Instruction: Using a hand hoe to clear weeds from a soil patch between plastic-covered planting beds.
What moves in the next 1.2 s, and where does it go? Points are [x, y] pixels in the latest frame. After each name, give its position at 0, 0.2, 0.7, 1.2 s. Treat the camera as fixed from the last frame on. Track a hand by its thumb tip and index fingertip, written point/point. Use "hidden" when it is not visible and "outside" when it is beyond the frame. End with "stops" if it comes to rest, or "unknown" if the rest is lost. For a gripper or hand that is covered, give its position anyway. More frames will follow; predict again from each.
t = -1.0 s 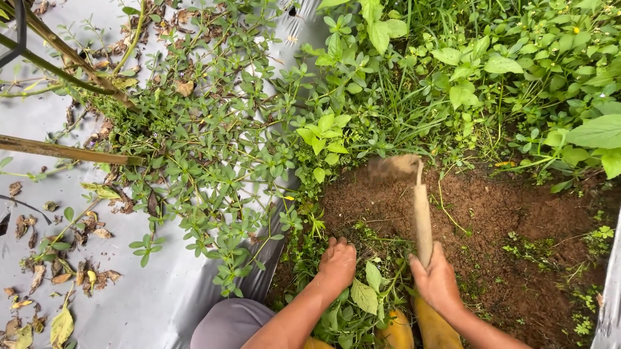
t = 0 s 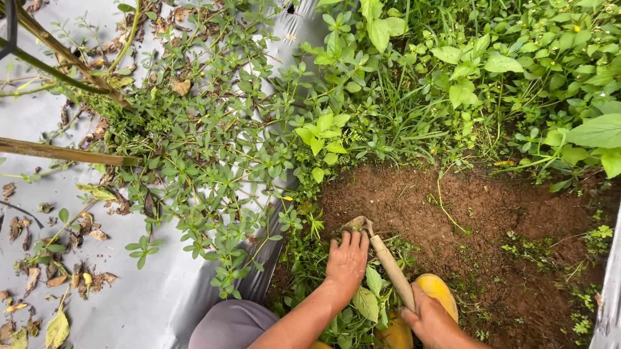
hand hoe with wooden handle: [384, 257] [396, 230] [405, 199] [395, 242]
left hand: [352, 268]/[363, 231] [346, 265]/[357, 239] [340, 251]/[352, 243] [338, 250]/[348, 239]
right hand: [398, 310]/[406, 290] [403, 285]/[406, 277] [401, 255]/[407, 247] [403, 293]/[407, 282]

